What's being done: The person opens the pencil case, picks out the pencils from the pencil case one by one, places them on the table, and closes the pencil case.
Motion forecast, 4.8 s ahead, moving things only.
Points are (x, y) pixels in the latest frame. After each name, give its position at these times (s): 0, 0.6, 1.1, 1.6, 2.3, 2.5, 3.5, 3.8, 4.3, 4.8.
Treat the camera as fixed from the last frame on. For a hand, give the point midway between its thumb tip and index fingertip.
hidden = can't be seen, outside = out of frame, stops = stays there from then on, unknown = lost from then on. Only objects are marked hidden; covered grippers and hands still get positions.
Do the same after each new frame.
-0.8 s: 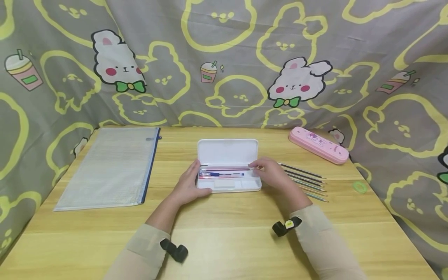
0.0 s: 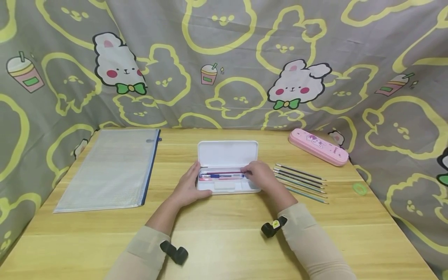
red pencil: (227, 172) (228, 173) (230, 169) (258, 171) (293, 190) (295, 195) (295, 195) (295, 195) hidden hidden
right hand: (243, 173) (243, 174) (249, 171) (277, 176) (316, 200) (317, 204) (299, 181) (276, 161) (257, 143) (258, 145)

